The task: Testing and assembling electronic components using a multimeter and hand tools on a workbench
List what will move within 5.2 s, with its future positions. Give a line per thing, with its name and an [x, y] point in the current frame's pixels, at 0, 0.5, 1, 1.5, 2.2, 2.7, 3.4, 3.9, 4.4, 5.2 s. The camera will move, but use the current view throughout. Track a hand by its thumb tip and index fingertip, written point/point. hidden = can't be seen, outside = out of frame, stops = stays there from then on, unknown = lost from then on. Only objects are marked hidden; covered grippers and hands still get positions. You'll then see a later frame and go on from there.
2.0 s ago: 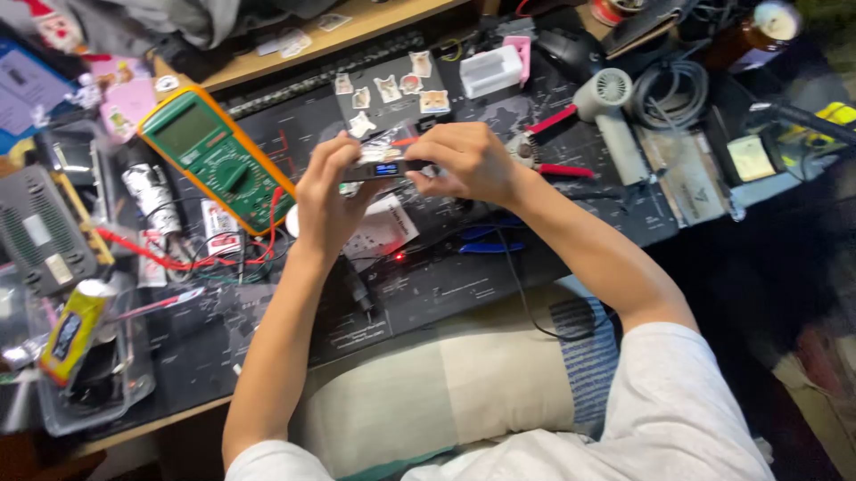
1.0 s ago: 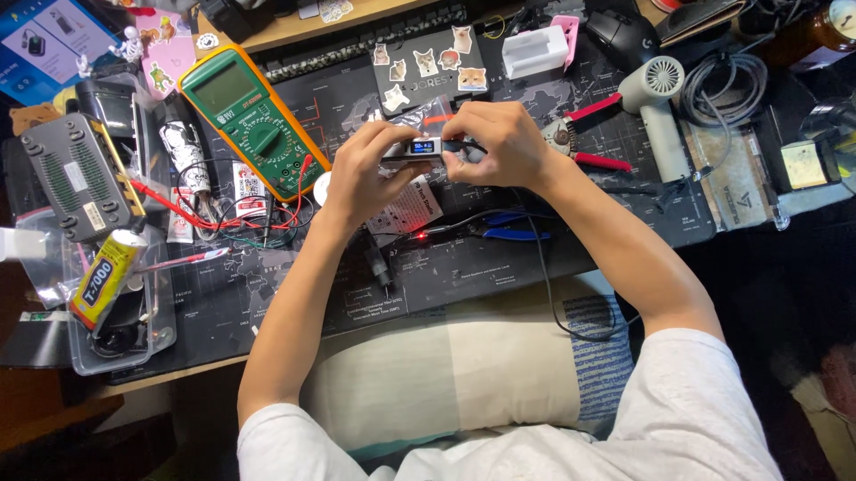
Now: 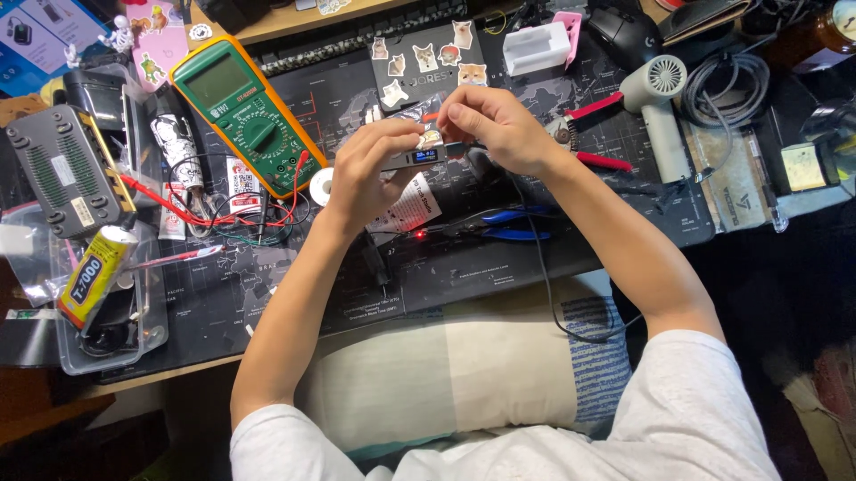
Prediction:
sticker-covered power bank with blue display: [417, 151] [422, 154] [425, 151] [428, 149] [432, 163] [438, 132] [628, 47] [524, 64] [487, 96] [450, 136]
small green circuit board: hidden hidden hidden hidden hidden hidden hidden [374, 147] [373, 138] [401, 106]
black USB charging cable: [546, 274] [547, 275] [549, 275] [555, 275] [572, 283] [581, 282] [587, 272] [577, 275] [578, 281] [588, 279]
left hand: [428, 158]/[419, 144] [433, 159]/[427, 144] [434, 157]/[431, 142] [435, 160]/[433, 142] [443, 173]/[444, 157] [442, 154]/[403, 96] [398, 124]/[398, 116] [275, 76]/[288, 75] [375, 120]/[373, 111] [435, 143]/[430, 150]
right hand: [448, 110]/[441, 128] [457, 92]/[427, 115] [448, 108]/[423, 123] [457, 106]/[427, 126] [461, 172]/[424, 149] [463, 173]/[429, 133] [677, 85]/[574, 69] [547, 79]/[479, 89] [512, 85]/[455, 115] [436, 168]/[413, 103]

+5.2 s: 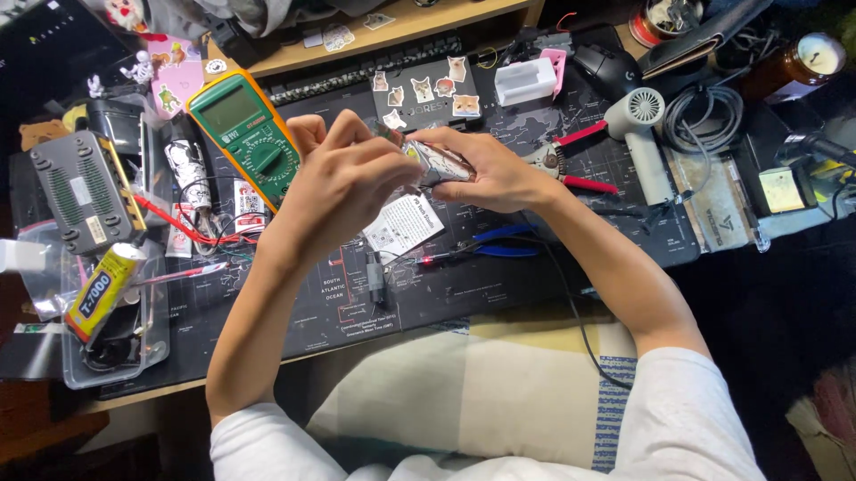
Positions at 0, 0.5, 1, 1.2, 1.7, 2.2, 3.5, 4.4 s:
sticker-covered power bank with blue display: [439, 163] [437, 166] [434, 170] [439, 163] [451, 181] [446, 192] stops
small green circuit board: [391, 136] [396, 147] [395, 157] [395, 161] [394, 170] [389, 190] [381, 189] [380, 189]
left hand: [423, 169]/[418, 176] [411, 169]/[406, 186] [407, 175]/[400, 197] [409, 167]/[424, 172] [399, 223]/[364, 119] [402, 228]/[383, 151] [397, 229]/[374, 156] [395, 232]/[370, 154]
right hand: [426, 192]/[405, 133] [423, 197]/[401, 136] [422, 196]/[401, 143] [422, 184]/[397, 140] [442, 168]/[414, 162] [442, 185]/[413, 177] [449, 191]/[418, 180] [448, 190]/[420, 179]

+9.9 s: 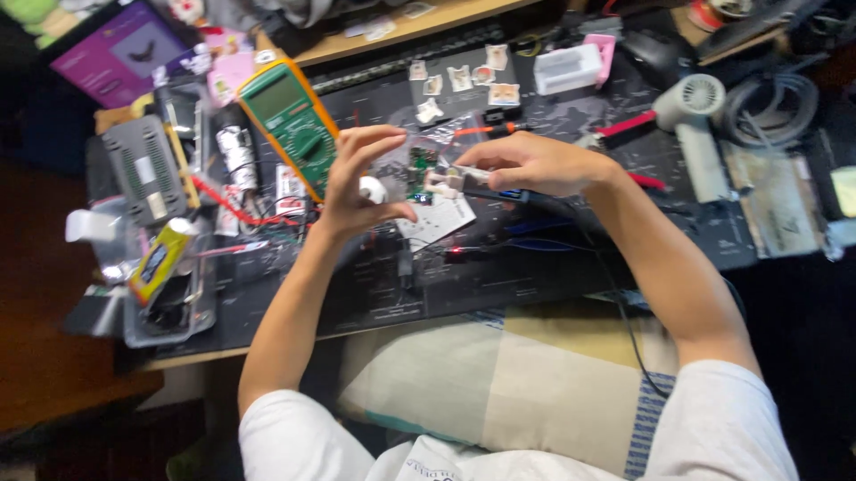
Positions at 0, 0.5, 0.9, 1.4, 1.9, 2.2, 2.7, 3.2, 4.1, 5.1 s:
small green circuit board: [421, 175] [423, 179] [421, 181] [410, 182] [408, 182] [405, 182] [406, 184] [408, 184] [416, 182] [419, 180]
black USB charging cable: [609, 281] [604, 272] [603, 272] [602, 273] [618, 301] [614, 296] [609, 293] [611, 290] [611, 287] [623, 301]
left hand: [423, 223]/[404, 140] [436, 229]/[419, 141] [433, 225]/[419, 146] [425, 224]/[409, 149] [419, 223]/[405, 147] [417, 222]/[401, 146] [421, 223]/[400, 151] [427, 222]/[404, 152] [429, 224]/[413, 144] [449, 238]/[446, 187]
right hand: [483, 172]/[454, 166] [485, 177]/[454, 169] [484, 178]/[452, 171] [481, 178]/[452, 170] [482, 175]/[451, 168] [475, 177]/[451, 171] [478, 179]/[451, 171] [479, 174]/[454, 165] [479, 177]/[454, 171] [461, 199]/[450, 177]

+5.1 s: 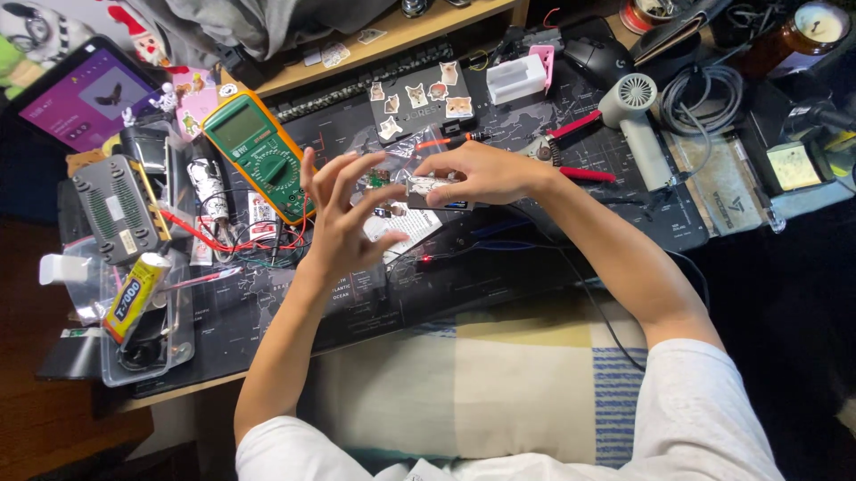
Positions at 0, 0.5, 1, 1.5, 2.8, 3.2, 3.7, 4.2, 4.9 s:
sticker-covered power bank with blue display: [436, 194] [435, 198] [405, 181] [395, 181] [351, 161] [364, 164] [367, 169] stops
small green circuit board: [380, 187] [381, 200] [350, 191] hidden hidden hidden hidden hidden hidden
black USB charging cable: [583, 283] [581, 276] [567, 273] [558, 263] [542, 253] [544, 254] [541, 254] [545, 256] [547, 257]
left hand: [413, 239]/[407, 192] [422, 219]/[418, 193] [389, 188]/[384, 175] [381, 187]/[372, 175] [349, 172]/[332, 155] [340, 176]/[343, 161] [342, 180]/[346, 166] stops
right hand: [421, 201]/[412, 183] [424, 206]/[413, 192] [439, 200]/[437, 165] [433, 185]/[428, 178] [434, 141]/[425, 130] [426, 158]/[417, 143] [416, 165]/[405, 150] [423, 172]/[413, 160] [422, 175]/[414, 169]

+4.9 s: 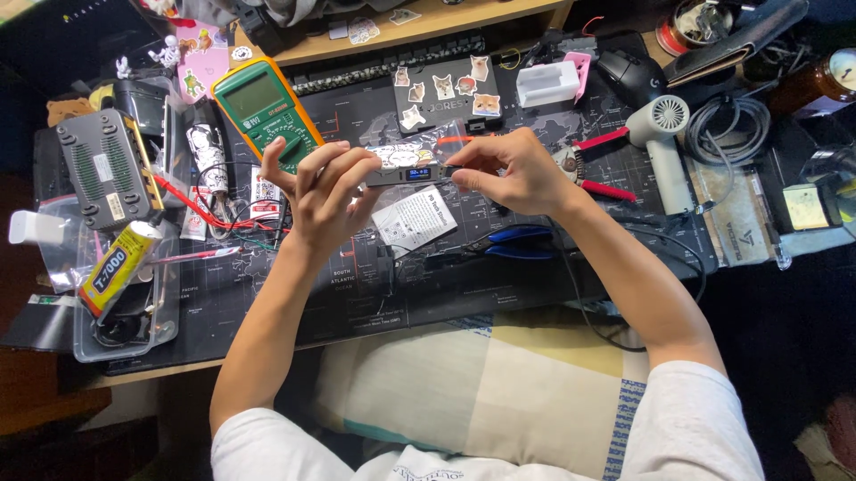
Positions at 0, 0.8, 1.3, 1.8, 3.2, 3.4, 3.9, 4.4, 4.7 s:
sticker-covered power bank with blue display: [403, 166] [407, 168] [412, 168] [422, 170] [433, 187] [432, 187] [441, 178] [466, 178] [463, 184]
small green circuit board: hidden hidden hidden hidden [385, 190] [386, 191] [350, 166] [369, 139] [372, 132]
black USB charging cable: [571, 274] [572, 273] [574, 277] [582, 287] [605, 328] stops
left hand: [372, 173]/[382, 158] [387, 176]/[391, 160] [396, 176]/[400, 161] [400, 174]/[402, 164] [414, 194]/[406, 194] [412, 199]/[403, 200] [376, 180]/[367, 182] [367, 106]/[357, 121] [374, 102]/[359, 99]
right hand: [453, 175]/[446, 167] [449, 176]/[446, 178] [450, 176]/[450, 176] [431, 198]/[426, 142] [440, 194]/[418, 165] [437, 195]/[419, 167] [445, 190]/[427, 160] [465, 200]/[469, 167] [463, 205]/[469, 169]

